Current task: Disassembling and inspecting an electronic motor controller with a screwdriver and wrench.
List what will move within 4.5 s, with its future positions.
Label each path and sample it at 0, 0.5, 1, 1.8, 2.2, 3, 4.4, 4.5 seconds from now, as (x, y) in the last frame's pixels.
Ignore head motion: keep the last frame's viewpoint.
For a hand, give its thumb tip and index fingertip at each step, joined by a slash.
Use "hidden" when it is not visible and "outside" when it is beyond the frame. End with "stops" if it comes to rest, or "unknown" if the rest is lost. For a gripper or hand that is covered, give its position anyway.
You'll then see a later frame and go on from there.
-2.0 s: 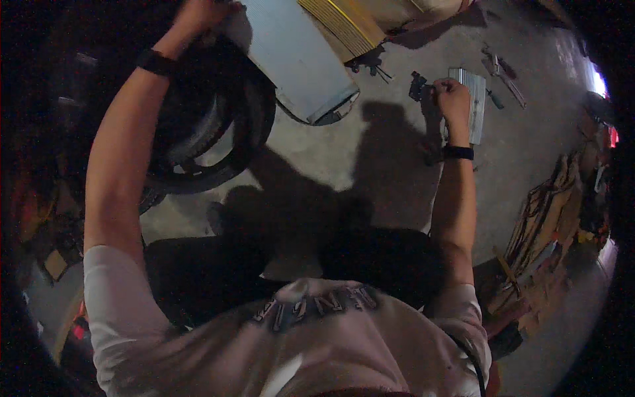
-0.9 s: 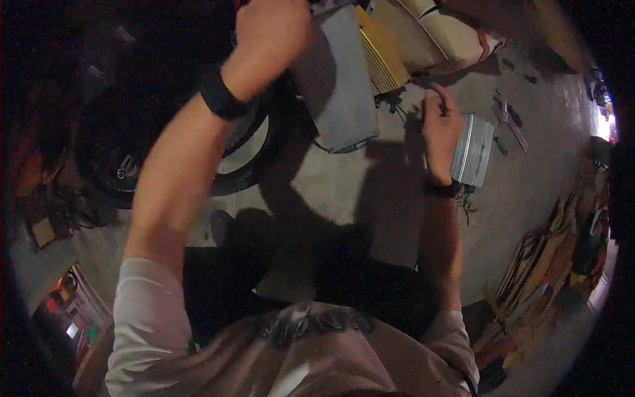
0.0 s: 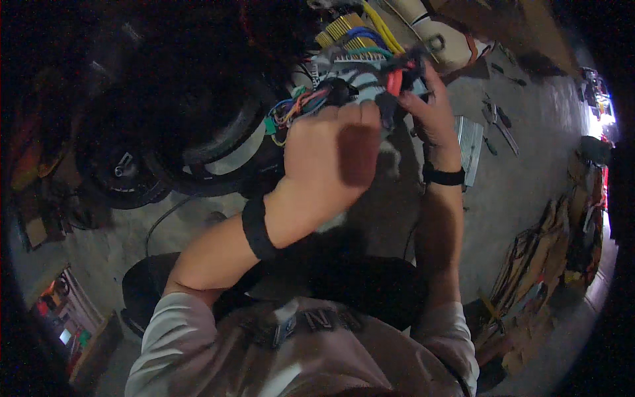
large silver finned motor controller with cables: (365, 91) (381, 130) (400, 157) (401, 170) (392, 174) (408, 182) (410, 163) (407, 164)
left hand: (366, 136)/(366, 127) (384, 208)/(376, 199) (331, 240)/(368, 158) (345, 211)/(374, 130) (344, 212)/(363, 128) (360, 219)/(374, 136) (365, 188)/(374, 122) (362, 188)/(372, 122)
right hand: (394, 91)/(397, 54) (408, 142)/(424, 81) (416, 166)/(438, 116) (427, 165)/(434, 133) (418, 170)/(431, 135) (442, 174)/(448, 142) (441, 168)/(450, 131) (434, 169)/(449, 129)

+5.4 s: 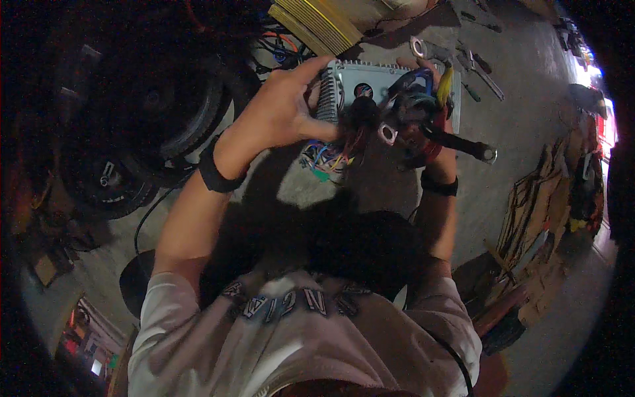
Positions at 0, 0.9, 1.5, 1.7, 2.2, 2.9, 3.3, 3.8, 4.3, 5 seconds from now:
large silver finned motor controller with cables: (379, 97) (367, 75) (352, 90) (348, 88) (354, 91) (380, 103) (387, 93) (397, 85) (388, 93) (400, 76)
left hand: (335, 129)/(331, 62) (310, 90)/(316, 60) (294, 90)/(291, 74) (284, 103)/(289, 80) (323, 91)/(318, 70) (359, 98)/(341, 73) (362, 84)/(340, 62) (373, 83)/(349, 60) (369, 97)/(347, 68) (359, 71)/(351, 57)
right hand: (401, 121)/(414, 67) (435, 38)/(392, 43) (404, 37)/(368, 55) (420, 44)/(370, 49) (408, 79)/(389, 61) (442, 83)/(411, 69) (446, 74)/(417, 61) (450, 50)/(428, 38) (462, 106)/(452, 75) (452, 80)/(448, 59)

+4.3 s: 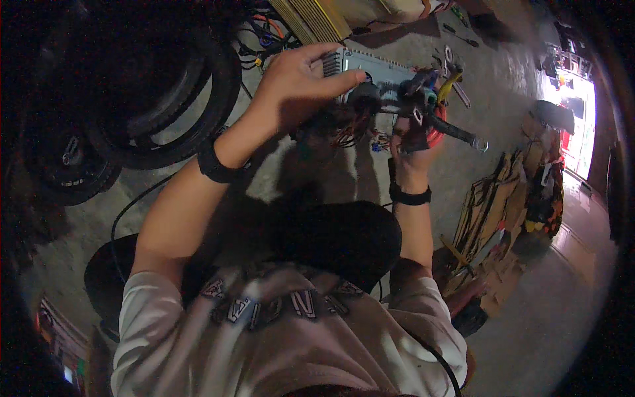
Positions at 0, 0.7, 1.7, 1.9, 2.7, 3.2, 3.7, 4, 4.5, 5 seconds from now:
large silver finned motor controller with cables: (375, 81) (386, 69) (385, 63) (379, 62) stops
left hand: (365, 80)/(343, 55) (356, 58)/(346, 47) (355, 46)/(340, 34) (342, 57)/(338, 34) (346, 87)/(334, 27) (358, 89)/(349, 33) (360, 90)/(353, 31) (360, 88)/(353, 32) (356, 85)/(352, 33) (353, 87)/(354, 33)
right hand: (437, 101)/(431, 75) (429, 80)/(427, 62) (419, 87)/(426, 72) (421, 85)/(425, 71) (418, 85)/(427, 76) (398, 88)/(406, 74) (396, 89)/(398, 78) (400, 89)/(405, 80) (398, 91)/(401, 85) (397, 95)/(402, 84)

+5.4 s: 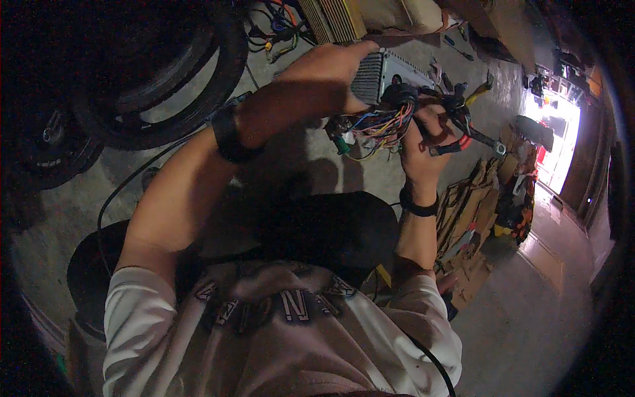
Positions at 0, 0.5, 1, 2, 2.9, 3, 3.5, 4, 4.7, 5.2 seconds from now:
large silver finned motor controller with cables: (389, 79) (385, 80) (386, 76) (379, 72) (383, 78) (384, 83) (382, 90) (366, 92) (365, 86) (367, 84)
small screw: hidden hidden hidden hidden hidden hidden hidden (369, 64) (384, 66) (388, 63)
left hand: (367, 108)/(369, 51) (369, 110)/(372, 47) (365, 97)/(369, 46) (375, 72)/(347, 43) (352, 68)/(349, 44) (371, 74)/(360, 53) (390, 89)/(369, 60) (388, 93)/(365, 73) (394, 87)/(371, 53) (392, 86)/(374, 58)
right hand: (401, 116)/(406, 109) (399, 114)/(406, 108) (396, 115)/(402, 106) (378, 114)/(384, 105) (436, 136)/(444, 127) (481, 138)/(489, 129) (470, 46)/(448, 23) (381, 75)/(379, 67) (397, 72)/(392, 65) (404, 64)/(395, 59)

